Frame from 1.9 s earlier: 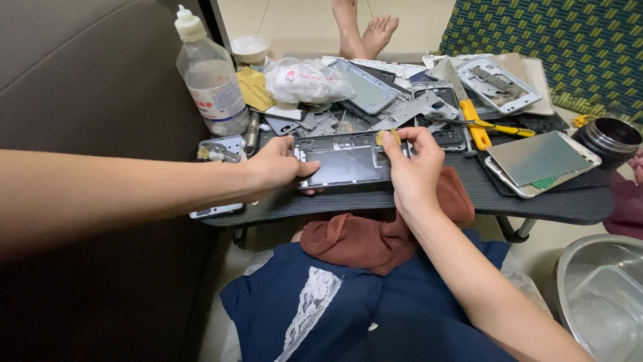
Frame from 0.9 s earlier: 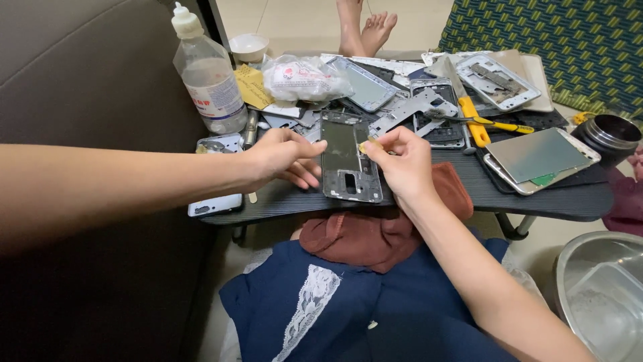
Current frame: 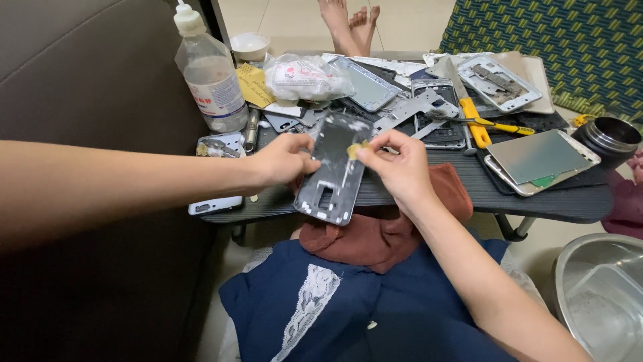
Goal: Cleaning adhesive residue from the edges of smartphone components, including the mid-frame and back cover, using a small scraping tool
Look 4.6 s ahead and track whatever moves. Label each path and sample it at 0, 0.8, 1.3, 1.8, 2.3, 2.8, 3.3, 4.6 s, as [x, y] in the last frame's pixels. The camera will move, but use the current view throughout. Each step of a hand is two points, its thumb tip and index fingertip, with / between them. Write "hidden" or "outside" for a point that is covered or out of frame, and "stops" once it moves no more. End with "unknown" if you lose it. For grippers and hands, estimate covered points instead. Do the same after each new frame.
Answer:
black phone mid-frame: [335, 168] [339, 192] stops
small yellow scraping pick: [356, 151] [355, 155] [344, 159] [349, 153] [359, 146] [348, 154] [351, 150] [355, 146]
left hand: [318, 161]/[317, 161] [324, 181]/[323, 180] [326, 181]/[324, 179] [326, 181]/[326, 179] [329, 181]/[329, 176] [327, 183]/[328, 179] stops
right hand: [354, 150]/[363, 147] [354, 154]/[364, 152] [349, 162]/[358, 157] [348, 157]/[358, 153] [356, 146]/[365, 146] [350, 157]/[360, 152] [350, 155]/[360, 150] [351, 151]/[363, 148]

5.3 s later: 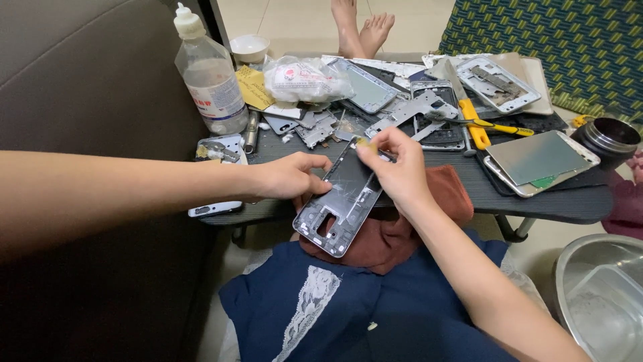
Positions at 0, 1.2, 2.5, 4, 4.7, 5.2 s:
black phone mid-frame: [340, 197] [339, 198] [350, 172] [351, 182] stops
small yellow scraping pick: [364, 145] [353, 149] [390, 120] [348, 159] [361, 153] [355, 162]
left hand: [329, 184]/[332, 184] [329, 185]/[332, 184] [317, 161]/[316, 161] [323, 181]/[319, 178] stops
right hand: [356, 150]/[366, 149] [347, 156]/[359, 152] [387, 128]/[395, 128] [352, 161]/[358, 161] [363, 155]/[373, 159] [360, 161]/[368, 165]

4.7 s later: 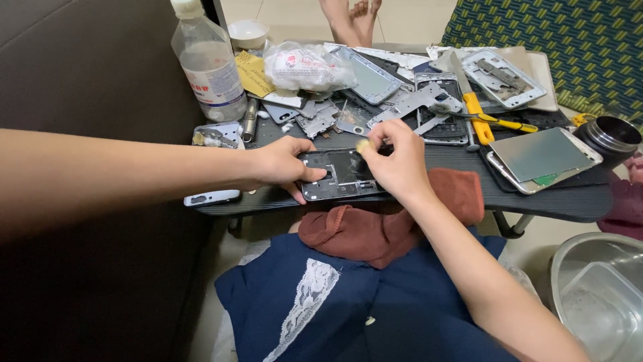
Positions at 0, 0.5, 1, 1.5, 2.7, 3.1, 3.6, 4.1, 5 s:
black phone mid-frame: [352, 173] [351, 173] [350, 173] [350, 174] [349, 148] [356, 188] [352, 187] [366, 156] [360, 147]
small yellow scraping pick: [363, 146] [357, 155] [348, 147] [356, 154] [381, 146] [362, 169] [356, 167] [389, 148] [386, 159]
left hand: [323, 172]/[318, 169] [324, 172]/[318, 168] [324, 172]/[318, 168] [324, 173]/[319, 169] [296, 122]/[297, 124] [316, 141]/[325, 143] [314, 134]/[327, 141] [326, 135]/[305, 142] [335, 141]/[328, 156]
right hand: [364, 148]/[375, 152] [361, 154]/[369, 158] [350, 143]/[358, 147] [358, 149]/[366, 154] [380, 146]/[391, 139] [358, 167]/[365, 160] [354, 165]/[359, 159] [381, 143]/[393, 137] [384, 154]/[390, 143]

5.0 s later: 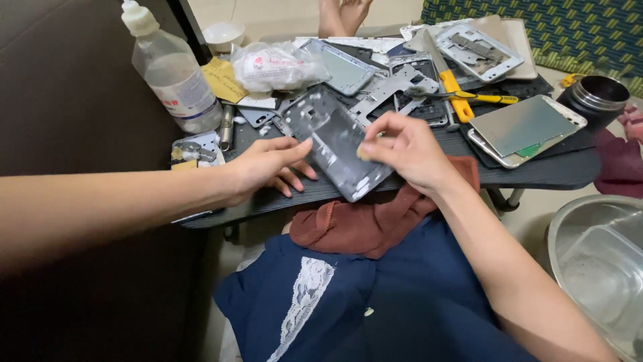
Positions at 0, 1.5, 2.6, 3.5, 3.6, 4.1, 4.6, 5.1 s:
black phone mid-frame: [337, 144] [330, 187] [330, 180] [328, 189] stops
small yellow scraping pick: [364, 153] [341, 132] [329, 138] [328, 147] [329, 145] [321, 152] [316, 159] [315, 148]
left hand: [310, 141]/[307, 156] [310, 161]/[307, 176] [306, 158]/[307, 163] [310, 175]/[305, 164] stops
right hand: [361, 148]/[366, 136] [336, 138]/[338, 129] [333, 142]/[329, 133] [326, 153]/[330, 142] [328, 150]/[332, 141] [325, 153]/[326, 145] [323, 155]/[318, 148] [324, 147]/[321, 139]

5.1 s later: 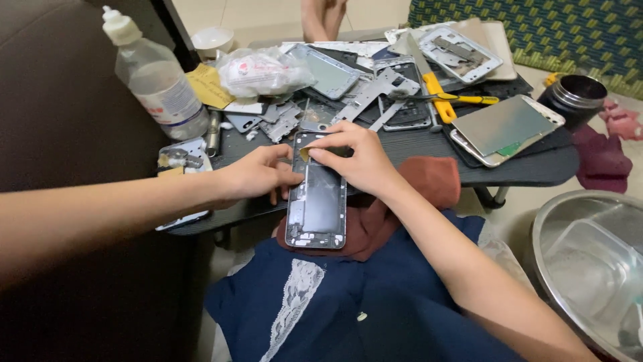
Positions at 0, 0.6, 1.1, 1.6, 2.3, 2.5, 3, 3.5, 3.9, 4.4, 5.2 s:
small yellow scraping pick: [304, 154] [302, 158] [303, 157] [305, 161] hidden hidden hidden hidden hidden hidden [292, 160]
left hand: [301, 177]/[295, 170] [300, 177]/[295, 171] [300, 178]/[296, 170] [300, 178]/[293, 171] [301, 167]/[289, 170] [300, 168]/[290, 172] [299, 167]/[288, 168] [300, 169]/[291, 173] [300, 168]/[290, 173] [302, 160]/[288, 173] [301, 172]/[291, 175]
right hand: [313, 152]/[310, 144] [311, 154]/[308, 149] [311, 156]/[309, 151] [310, 163]/[309, 155] [397, 138]/[421, 106] [408, 139]/[440, 113] [432, 113]/[469, 102] [435, 120]/[473, 109] [420, 106]/[456, 82] [312, 157]/[308, 124] [299, 162]/[303, 155]

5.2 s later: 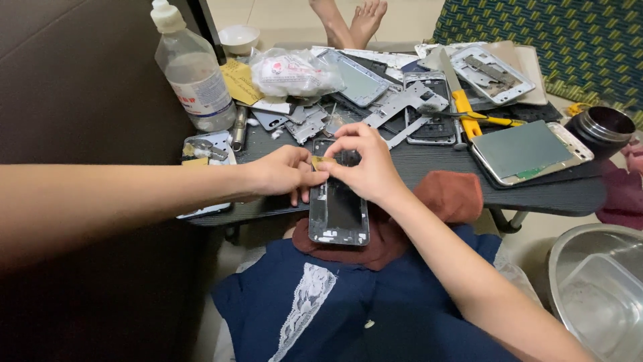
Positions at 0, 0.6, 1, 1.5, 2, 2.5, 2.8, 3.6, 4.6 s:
small yellow scraping pick: [318, 163] [324, 153] [321, 156] [317, 156] [326, 150] [315, 156] [321, 146] [322, 142] [332, 147]
right hand: [323, 165]/[329, 159] [330, 154]/[331, 148] [330, 153]/[329, 145] [325, 158]/[330, 150] [328, 152]/[337, 154] [323, 163]/[327, 160] [326, 153]/[333, 155] [325, 153]/[333, 153] [334, 151]/[343, 158]

